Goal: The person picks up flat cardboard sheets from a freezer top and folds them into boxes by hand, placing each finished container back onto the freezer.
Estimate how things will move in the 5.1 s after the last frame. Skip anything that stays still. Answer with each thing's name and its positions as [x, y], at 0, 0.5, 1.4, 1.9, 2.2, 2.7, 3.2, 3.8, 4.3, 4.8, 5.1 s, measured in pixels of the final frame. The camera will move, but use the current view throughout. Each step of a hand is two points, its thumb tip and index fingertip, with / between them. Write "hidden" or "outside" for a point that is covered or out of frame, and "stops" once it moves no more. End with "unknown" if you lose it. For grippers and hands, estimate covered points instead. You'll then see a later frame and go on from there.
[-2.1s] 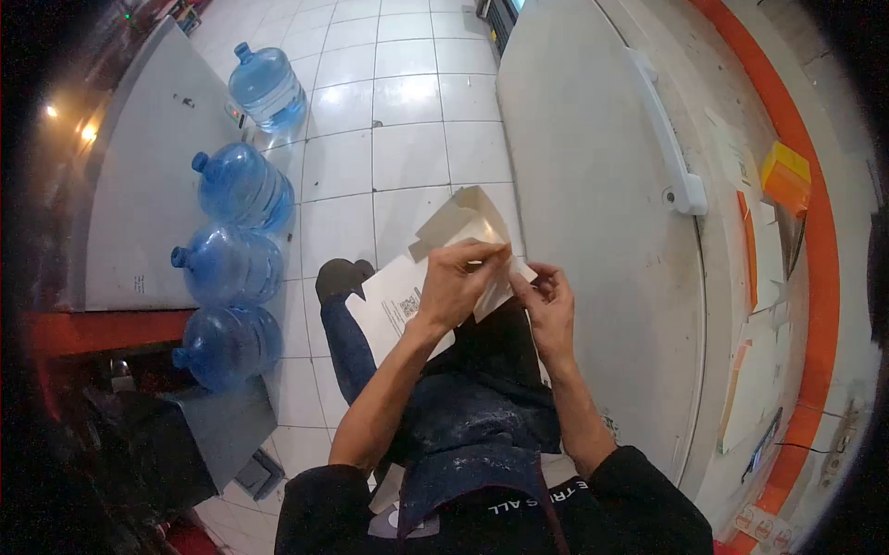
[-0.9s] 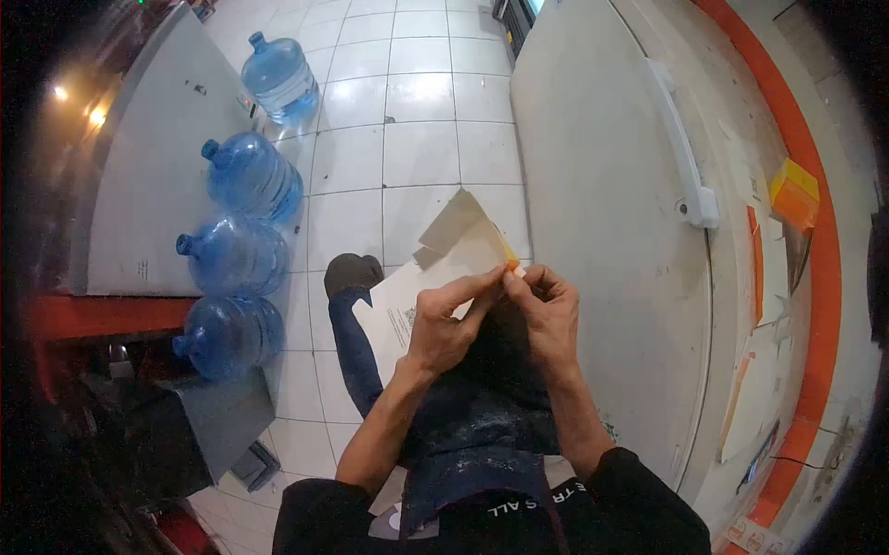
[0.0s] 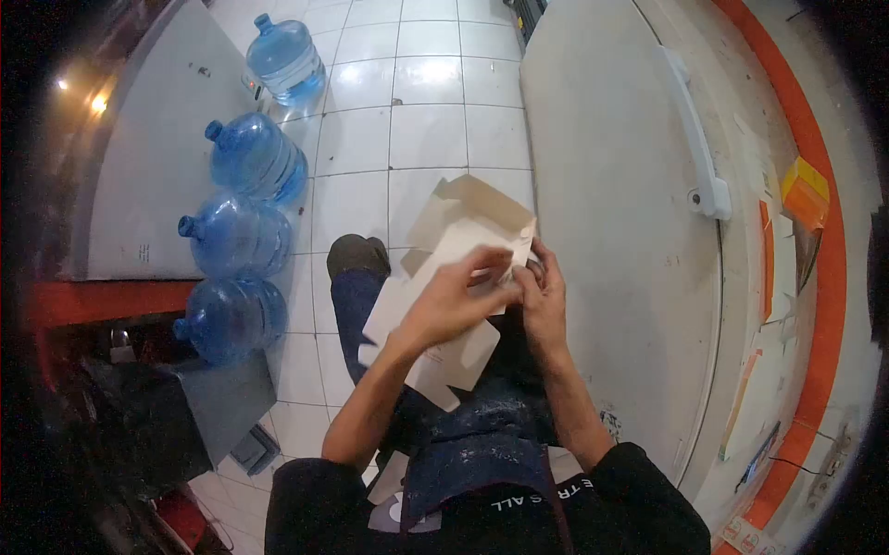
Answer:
yellow and orange cardboard food box: [451, 277] [405, 302] [359, 293] [366, 303] [370, 301] [380, 307] [383, 305] [384, 309] [371, 288] [425, 265] [443, 251]
left hand: [510, 279]/[508, 252] [456, 316]/[446, 286] [410, 310]/[388, 283] [408, 299]/[402, 299] [407, 301]/[402, 294] [414, 302]/[413, 296] [415, 303]/[423, 295] [420, 305]/[426, 295] [423, 300]/[425, 286] [409, 320]/[424, 305] [419, 306]/[420, 283]
right hand: [515, 259]/[524, 235] [479, 261]/[481, 250] [404, 271]/[405, 268] [415, 275]/[421, 279] [420, 276]/[425, 277] [428, 289]/[436, 290] [427, 300]/[438, 295] [434, 305]/[437, 297] [439, 315]/[428, 301] [526, 247]/[516, 238] [516, 272]/[512, 268]

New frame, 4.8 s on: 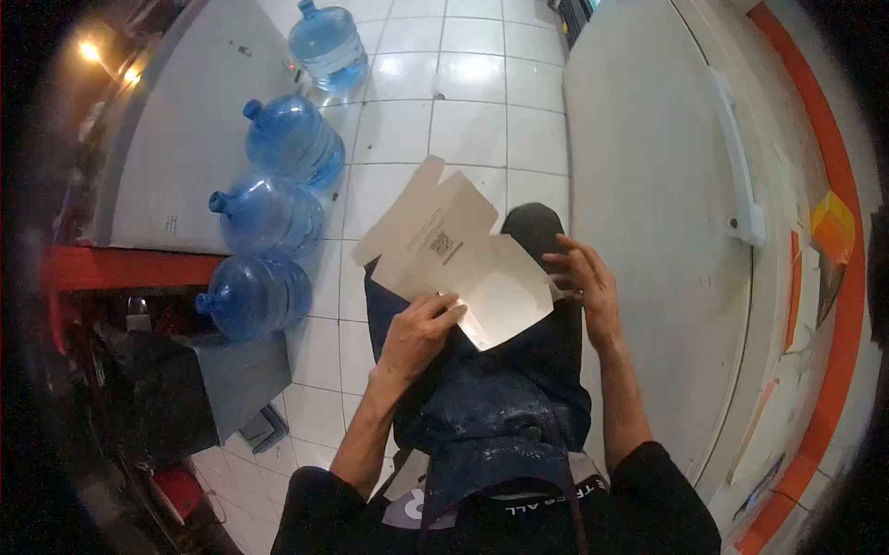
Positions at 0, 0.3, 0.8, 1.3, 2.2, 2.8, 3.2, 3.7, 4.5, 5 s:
yellow and orange cardboard food box: [465, 264] [485, 251] [495, 252] [476, 257] [474, 255] [469, 291] [464, 289] [458, 284] [461, 276] [459, 271]
left hand: [443, 316]/[460, 304] [455, 304]/[459, 281] [529, 320]/[526, 317] [524, 319]/[531, 314] [512, 310]/[510, 298] [516, 277]/[509, 281] [490, 272]/[490, 278] [494, 303]/[489, 286] [509, 299]/[511, 286] [505, 302]/[503, 291]
right hand: [569, 255]/[558, 245] [555, 279]/[550, 275] [561, 310]/[561, 314] [541, 311]/[540, 316] [519, 321]/[524, 297] [522, 302]/[519, 256] [523, 304]/[525, 291] [520, 294]/[523, 290] [519, 289]/[529, 296] [524, 290]/[521, 290]

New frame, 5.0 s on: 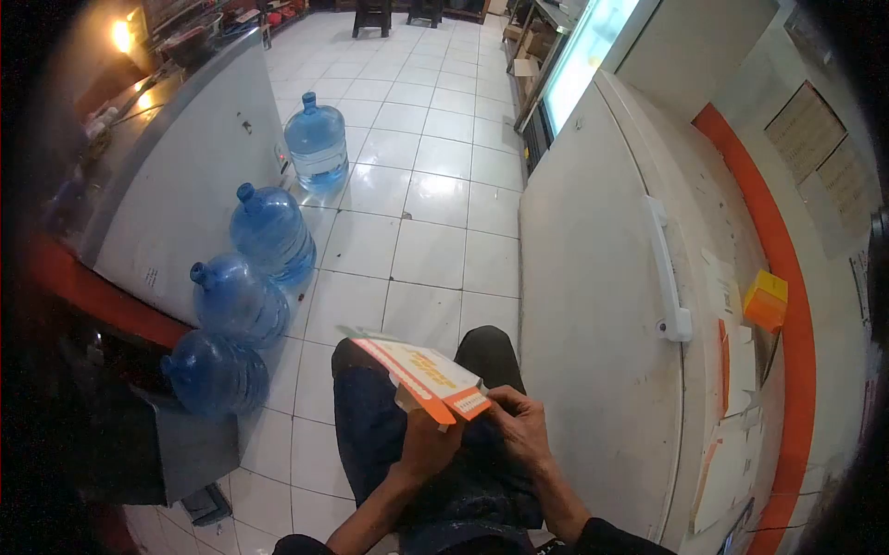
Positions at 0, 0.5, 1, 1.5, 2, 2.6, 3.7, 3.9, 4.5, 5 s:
yellow and orange cardboard food box: [428, 380] [432, 370] [424, 372] [418, 377] [417, 372] [414, 447] [788, 277] [771, 294] stops
printed cardboard box sheet: [736, 358] [736, 358] [736, 358] [736, 358] [736, 358] [736, 358] [736, 358] [736, 358] [735, 355] [771, 321]
left hand: [467, 406]/[465, 397] [465, 408]/[460, 392] [460, 408]/[457, 397] [461, 406]/[456, 399] [411, 390]/[412, 392] [402, 405]/[414, 415] [389, 362]/[419, 357] [390, 365]/[417, 359] [392, 365]/[416, 359] [383, 363]/[406, 358]
right hand: [483, 397]/[479, 397] [473, 396]/[472, 391] [472, 394]/[472, 389] [467, 405]/[465, 387] [472, 407]/[470, 367] [448, 502]/[407, 433] [793, 291]/[817, 249] [779, 304]/[794, 268] [731, 348]/[739, 337] [782, 335]/[781, 329]

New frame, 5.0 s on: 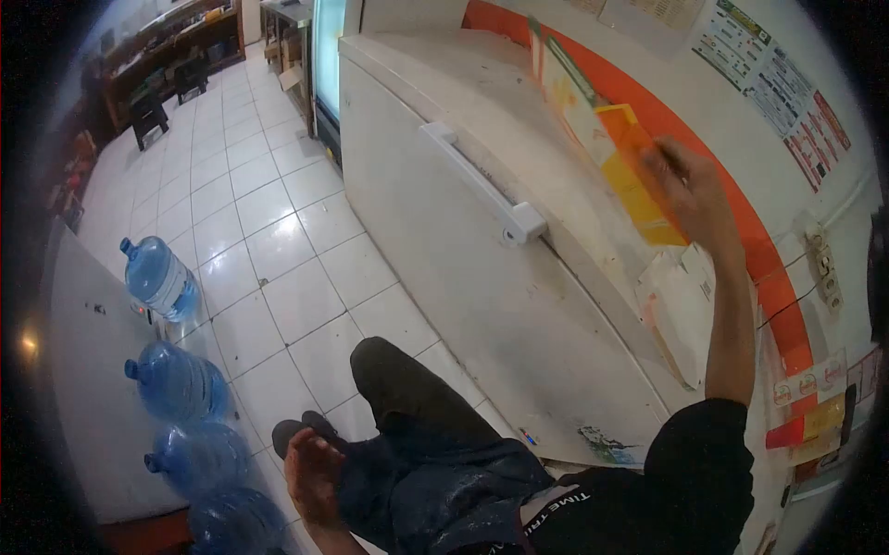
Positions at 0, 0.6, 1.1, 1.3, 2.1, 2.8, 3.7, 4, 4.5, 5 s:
printed cardboard box sheet: [618, 160] [401, 436] [395, 444] [392, 441] [385, 437] [376, 438] [364, 410] [360, 391] stops
left hand: [287, 445]/[304, 426] [339, 464]/[327, 451] [438, 429]/[424, 401] [436, 419]/[419, 388] [440, 412]/[442, 391] [421, 439]/[401, 401] [412, 412]/[407, 401] [388, 405]/[381, 394] [388, 407]/[382, 390] [391, 415]/[385, 387]
right hand: [641, 165]/[639, 159] [455, 449]/[439, 449] [445, 385]/[444, 359] [457, 386]/[446, 373] [472, 436]/[468, 410] [417, 429]/[410, 396] [428, 422]/[436, 415] [420, 399]/[421, 395] [398, 397]/[407, 399] [397, 400]/[410, 406]

